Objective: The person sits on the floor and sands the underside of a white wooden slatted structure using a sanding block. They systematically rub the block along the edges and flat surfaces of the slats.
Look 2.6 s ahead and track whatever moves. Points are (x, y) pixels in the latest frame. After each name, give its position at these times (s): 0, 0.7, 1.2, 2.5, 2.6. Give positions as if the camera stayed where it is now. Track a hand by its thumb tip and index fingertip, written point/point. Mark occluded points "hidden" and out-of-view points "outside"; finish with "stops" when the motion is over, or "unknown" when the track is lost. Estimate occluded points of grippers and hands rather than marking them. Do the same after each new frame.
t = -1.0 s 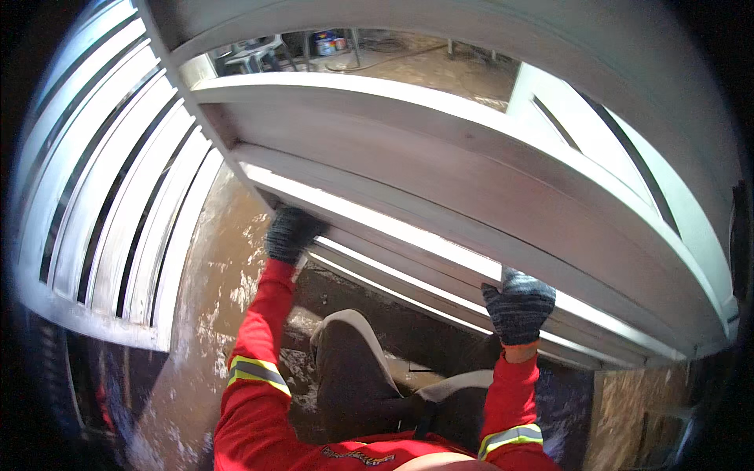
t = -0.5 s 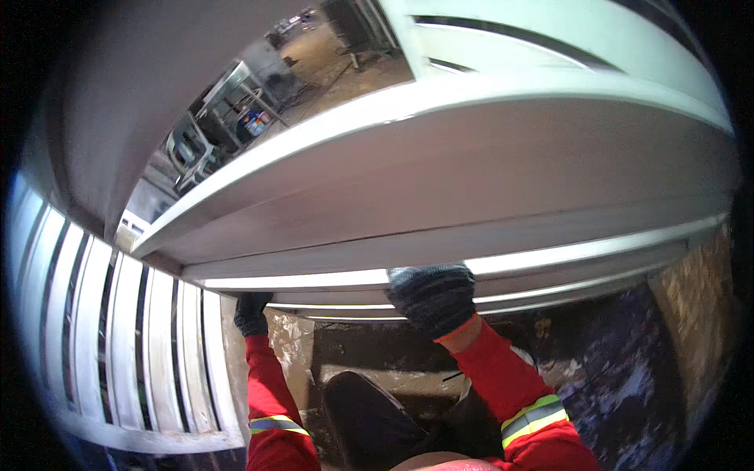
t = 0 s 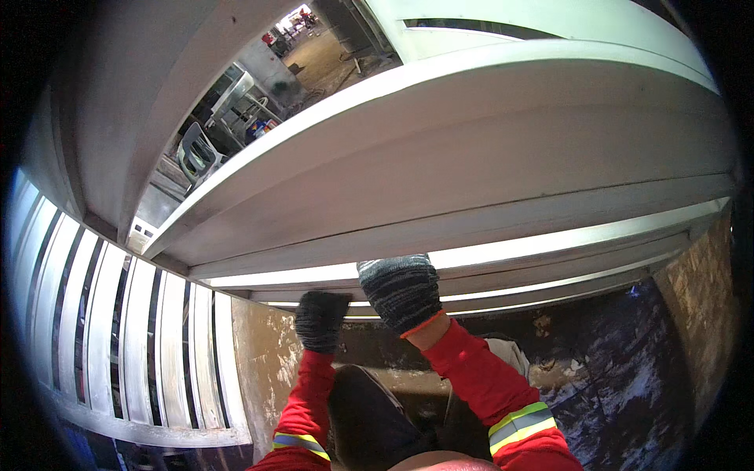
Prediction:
small dark sanding block: (332, 298) (354, 295) hidden (256, 298) (257, 300)
left hand: (344, 303)/(338, 302) (369, 302)/(361, 299) (261, 336)/(265, 329) (363, 426)/(360, 421) (362, 427)/(360, 422)
right hand: (370, 272)/(375, 273) (371, 274)/(376, 273) (407, 317)/(387, 307) (265, 314)/(256, 301) (267, 315)/(257, 302)

